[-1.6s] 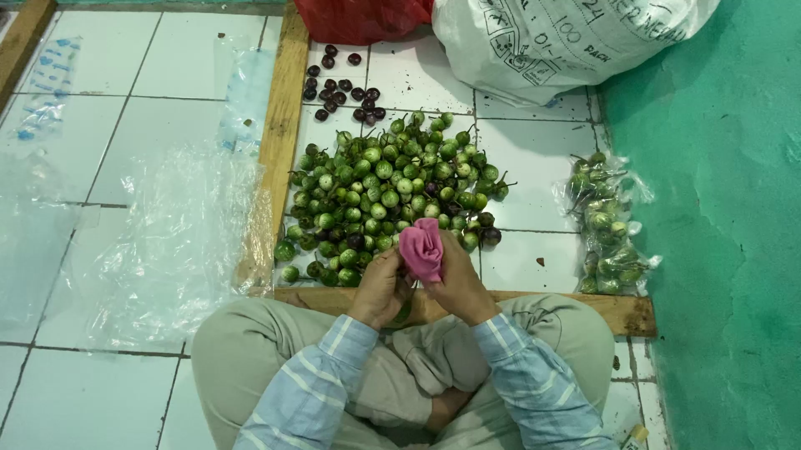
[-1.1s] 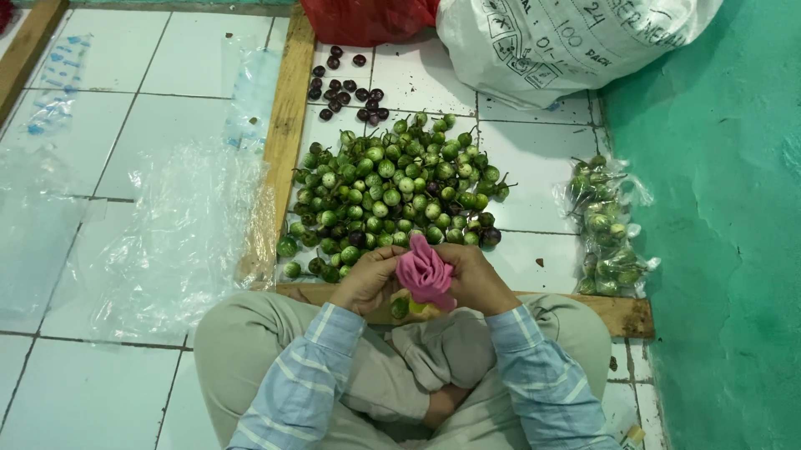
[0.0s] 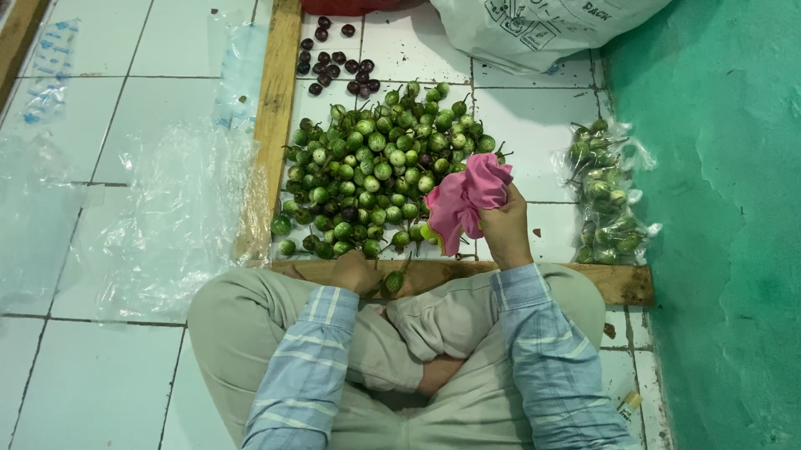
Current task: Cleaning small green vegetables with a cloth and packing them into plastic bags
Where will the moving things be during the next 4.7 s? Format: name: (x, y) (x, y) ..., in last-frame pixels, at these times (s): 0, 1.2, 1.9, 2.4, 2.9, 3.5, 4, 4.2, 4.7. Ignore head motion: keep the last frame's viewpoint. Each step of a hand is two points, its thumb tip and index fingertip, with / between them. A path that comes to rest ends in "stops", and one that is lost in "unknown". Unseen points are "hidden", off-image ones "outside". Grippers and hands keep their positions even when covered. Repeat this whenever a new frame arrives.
pink cloth: (466, 200) (493, 185) (431, 203) (428, 211) (440, 201) (434, 203) (429, 206) (435, 208) (427, 210)
left hand: (378, 271)/(364, 271) (430, 240)/(436, 229) (419, 210)/(415, 190) (411, 217)/(413, 201) (391, 195)/(399, 196) (399, 199)/(404, 196) stops
right hand: (465, 183)/(475, 172) (492, 190)/(498, 182) (439, 188)/(418, 188) (422, 216)/(426, 223) (439, 197)/(431, 203) (429, 194)/(422, 203) (415, 209)/(418, 206) (432, 194)/(426, 215) (413, 214)/(415, 218)

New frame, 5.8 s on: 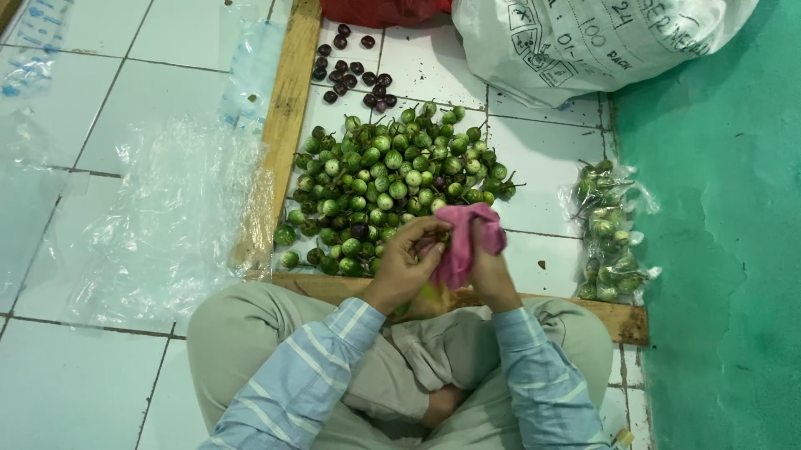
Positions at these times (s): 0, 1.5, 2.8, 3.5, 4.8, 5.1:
pink cloth: (467, 240) (456, 246) (451, 250) (460, 251) (448, 246) (459, 245)
left hand: (442, 244)/(452, 225) (438, 236)/(443, 227) (437, 257)/(442, 222) (449, 257)/(449, 230) (426, 237)/(430, 232) (438, 245)/(433, 233)
right hand: (462, 208)/(448, 222) (439, 226)/(435, 241) (431, 235)/(425, 242) (448, 223)/(440, 237) (428, 248)/(436, 237) (450, 245)/(450, 242)

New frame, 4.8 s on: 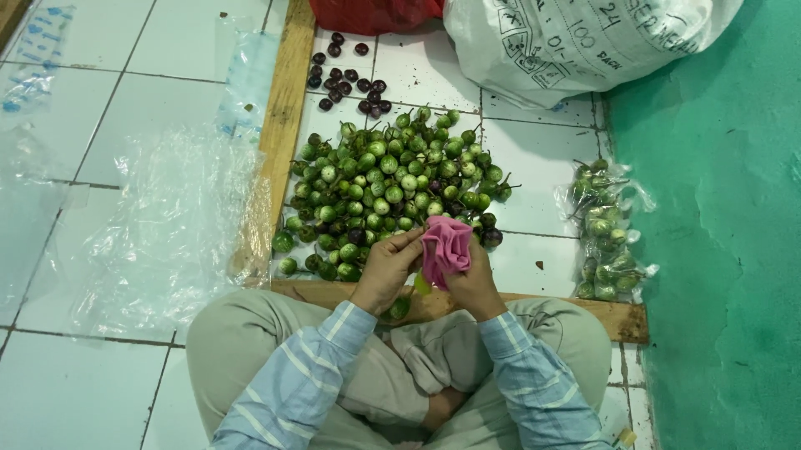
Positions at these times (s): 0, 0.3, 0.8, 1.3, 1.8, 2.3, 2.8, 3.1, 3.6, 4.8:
pink cloth: (444, 247) (455, 245) (462, 240) (460, 240) (461, 237) (455, 241) (442, 242) (438, 244) (454, 256) (454, 256)
small clear plastic bag: hidden hidden hidden hidden hidden hidden hidden hidden (241, 217) (285, 183)
left hand: (423, 239)/(427, 233) (435, 247)/(429, 235) (409, 288)/(407, 278) (397, 290)/(398, 285) (400, 286)/(399, 281) (395, 287)/(394, 286) (386, 287)/(378, 280) (319, 257)/(307, 252) (245, 242)/(244, 248) (261, 174)/(236, 153)
right hand: (424, 250)/(433, 238) (447, 247)/(447, 243) (456, 237)/(459, 240) (450, 237)/(459, 240) (454, 238)/(459, 239) (446, 243)/(451, 244) (434, 268)/(456, 240) (408, 259)/(420, 242) (264, 248)/(272, 237) (312, 227)/(308, 196)

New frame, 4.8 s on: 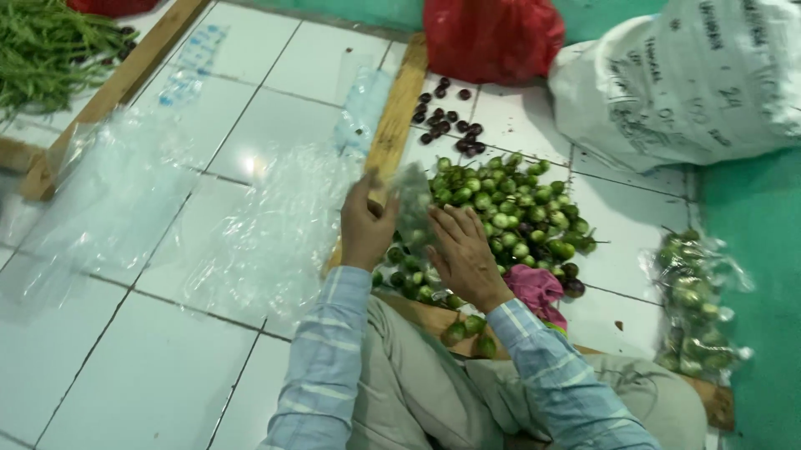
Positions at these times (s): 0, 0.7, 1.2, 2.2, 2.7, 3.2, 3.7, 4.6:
small clear plastic bag: (411, 204) (505, 257) (494, 254) (475, 247) (489, 280) (499, 260) (490, 256) (502, 253)
small round green eggplant: (487, 346) (487, 346) (487, 346) (487, 346) (487, 346) (487, 346) (479, 344) (534, 298)
left hand: (396, 193)/(374, 172) (493, 293)/(494, 281) (488, 290)/(488, 291) (463, 270)/(468, 273) (475, 284)/(468, 274) (474, 263)/(478, 257) (466, 265)/(468, 260) (500, 281)/(502, 276)
right hand: (425, 246)/(425, 218) (500, 293)/(509, 264) (508, 291)/(501, 281) (494, 290)/(488, 288) (487, 301)/(496, 299) (514, 283)/(522, 266) (467, 346)/(489, 339) (517, 303)/(528, 293)

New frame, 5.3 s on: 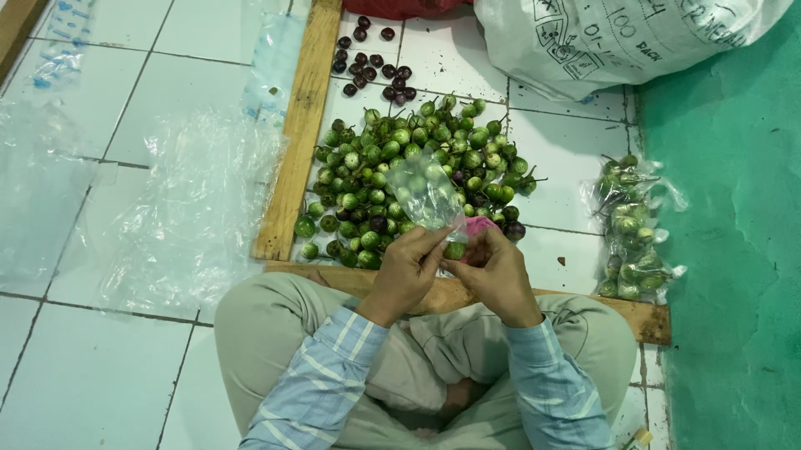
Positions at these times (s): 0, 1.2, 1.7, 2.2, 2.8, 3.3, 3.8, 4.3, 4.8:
small clear plastic bag: (424, 195) (441, 242) (431, 241) (426, 241) (437, 243) (430, 245) (419, 236) (414, 239) (420, 244)
small round green eggplant: (398, 296) (398, 296) (398, 296) (398, 296) (398, 296) (398, 296) (398, 296) (445, 256) (423, 241)
small round green eggplant: (417, 285) (417, 285) (416, 285) (456, 252) (440, 249) (430, 247) (418, 237) (412, 241) hidden
left hand: (443, 245)/(453, 231) (424, 229)/(433, 220) (410, 221)/(419, 216) (411, 222)/(418, 214) (436, 239)/(445, 236) (419, 229)/(425, 228) (404, 222)/(412, 219) (400, 223)/(406, 222) (412, 226)/(420, 225)
right hand: (437, 261)/(461, 247) (462, 250)/(462, 244) (415, 293)/(412, 276) (444, 272)/(451, 235) (436, 245)/(436, 242) (459, 233)/(466, 237) (396, 309)/(392, 286) (438, 269)/(435, 237) (423, 245)/(418, 231)

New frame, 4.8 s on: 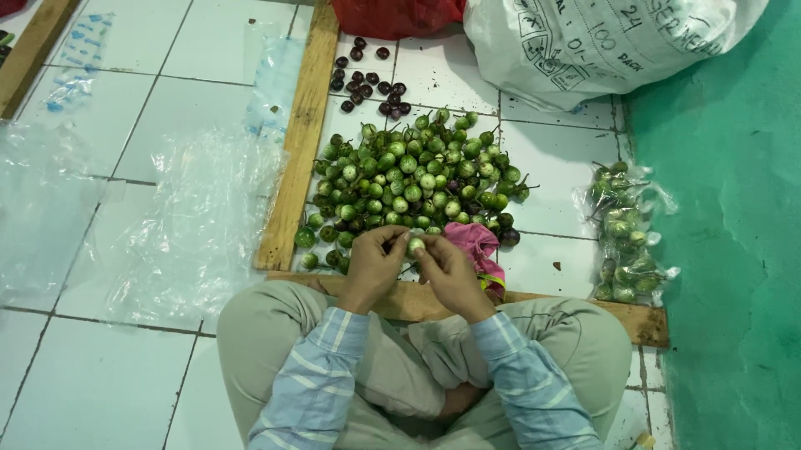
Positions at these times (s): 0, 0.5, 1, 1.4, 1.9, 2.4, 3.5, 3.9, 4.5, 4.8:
small clear plastic bag: (414, 249) (415, 254) (408, 256) (420, 260) (421, 253) (436, 257) (428, 261) (427, 259) (454, 259) (431, 270)
left hand: (406, 232)/(413, 231) (412, 245)/(419, 244) (394, 242)/(405, 240) (403, 257)/(416, 243) (401, 243)/(412, 234) (424, 267)/(433, 252) (409, 247)/(424, 231) (421, 259)/(435, 237) (429, 267)/(449, 269) (423, 265)/(435, 265)
right hand: (416, 250)/(412, 236) (407, 278)/(407, 276) (420, 279)/(404, 269) (430, 257)/(419, 242) (439, 266)/(426, 256) (451, 239)/(441, 233) (457, 253)/(438, 244) (436, 257)/(431, 261) (535, 210)/(511, 222) (453, 267)/(444, 234)

